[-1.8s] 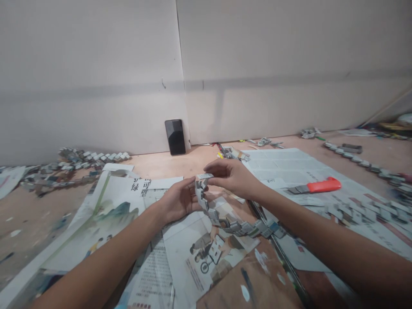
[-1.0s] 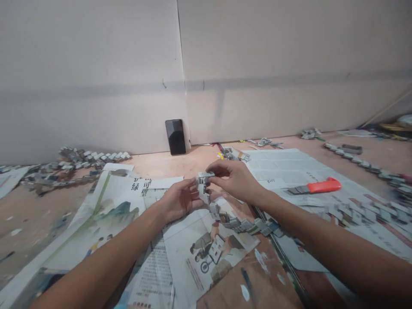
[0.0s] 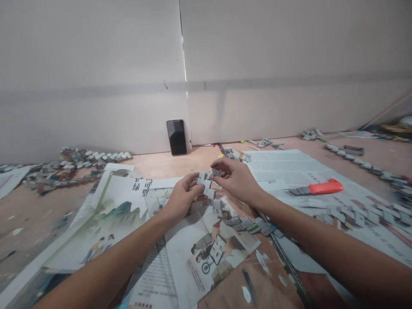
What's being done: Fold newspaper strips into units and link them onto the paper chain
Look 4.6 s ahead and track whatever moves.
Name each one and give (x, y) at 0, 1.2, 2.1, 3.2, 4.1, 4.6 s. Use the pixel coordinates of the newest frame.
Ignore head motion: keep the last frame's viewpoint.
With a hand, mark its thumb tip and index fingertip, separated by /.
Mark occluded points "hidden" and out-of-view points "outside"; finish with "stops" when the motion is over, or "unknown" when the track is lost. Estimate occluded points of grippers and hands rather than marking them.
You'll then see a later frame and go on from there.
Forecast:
left hand: (207, 185)/(205, 175) (204, 182)/(197, 178) (205, 180)/(198, 182) (202, 178)/(196, 189) (204, 179)/(203, 186) (205, 183)/(199, 173)
right hand: (212, 176)/(211, 169) (209, 176)/(212, 181) (206, 186)/(203, 183) (207, 182)/(208, 190) (207, 184)/(210, 192) (209, 177)/(209, 180)

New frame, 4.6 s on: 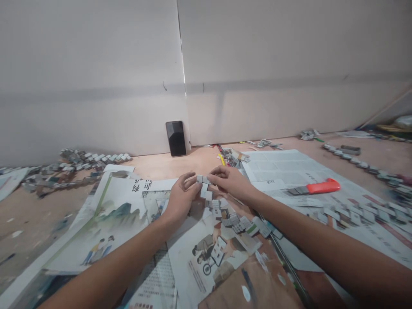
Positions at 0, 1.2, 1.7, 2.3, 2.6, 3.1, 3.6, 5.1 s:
woven newspaper chain: (247, 225) (246, 222) (241, 219) (236, 222) (243, 224) (241, 223) (244, 221) (250, 227)
left hand: (204, 183)/(199, 174) (206, 186)/(210, 186) (199, 184)/(199, 173) (197, 182)/(198, 180) (197, 178)/(197, 183) (196, 175)/(194, 179) (196, 175)/(192, 177) (215, 189)/(216, 190)
right hand: (208, 178)/(209, 180) (208, 182)/(204, 182) (210, 180)/(208, 180) (210, 185)/(208, 186) (205, 186)/(208, 188) (206, 181)/(205, 186) (207, 180)/(208, 185) (212, 186)/(206, 178)

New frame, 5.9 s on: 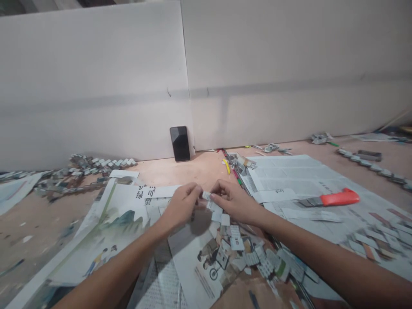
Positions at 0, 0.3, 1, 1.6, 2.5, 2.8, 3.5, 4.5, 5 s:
black smartphone: (180, 143) (175, 143) (162, 141) (224, 231) (248, 240) (247, 241) (245, 244) (245, 245) (246, 249)
right hand: (210, 197)/(211, 198) (212, 205)/(207, 203) (213, 194)/(207, 181) (233, 289)/(215, 232) (243, 240)/(228, 214) (239, 251)/(228, 214) (235, 265)/(224, 219) (240, 277)/(221, 219) (235, 273)/(224, 221)

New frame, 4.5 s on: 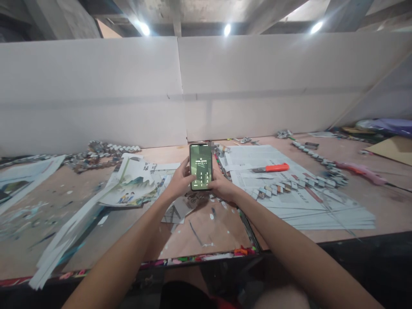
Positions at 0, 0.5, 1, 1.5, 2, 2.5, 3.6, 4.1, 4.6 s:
left hand: (197, 177)/(195, 154) (197, 177)/(196, 154) (198, 175)/(194, 155) (198, 180)/(196, 155) (195, 180)/(196, 155) (195, 177)/(195, 155) (190, 172)/(195, 158) (188, 173)/(195, 159) (185, 172)/(190, 161)

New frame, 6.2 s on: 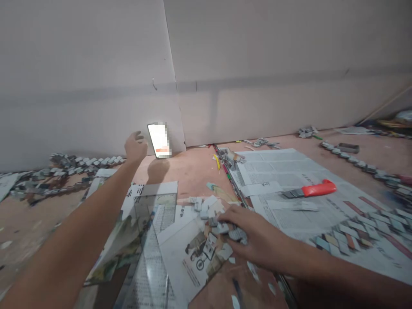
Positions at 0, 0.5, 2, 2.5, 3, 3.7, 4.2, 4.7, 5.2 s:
woven newspaper chain: (237, 234) (363, 240) outside stops
newspaper piece with bicycle picture: (195, 249) (209, 244) (198, 208) (205, 209) (201, 203) (204, 202) (190, 205) (200, 222) (221, 259)
left hand: (148, 141)/(143, 131) (203, 262)/(206, 220) (182, 201)/(181, 193) (199, 208)/(198, 197) (194, 201)/(200, 201) (213, 236)/(208, 215) (212, 223)/(203, 217) (213, 232)/(222, 212) unknown
right hand: (230, 236)/(218, 223) (245, 220)/(236, 195) (227, 225)/(218, 215) (227, 220)/(221, 218) (224, 231)/(223, 223) unknown

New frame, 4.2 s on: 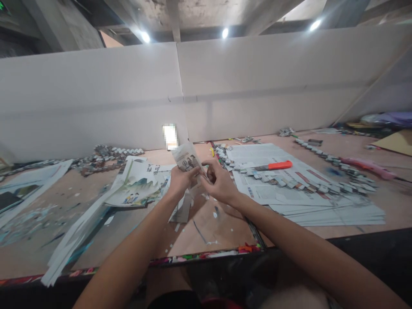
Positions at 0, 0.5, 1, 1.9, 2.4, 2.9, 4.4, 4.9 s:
newspaper piece with bicycle picture: (189, 165) (195, 171) (205, 186) (205, 184) (206, 186) (205, 183) (208, 176) (208, 176)
left hand: (201, 168)/(197, 169) (198, 162)/(205, 160) unknown
right hand: (202, 178)/(201, 166) (202, 181)/(197, 163) (210, 161)/(214, 168) (213, 158)/(212, 161) (210, 162)/(216, 167) (210, 162)/(216, 167) (219, 152)/(221, 165) (219, 151)/(222, 165)

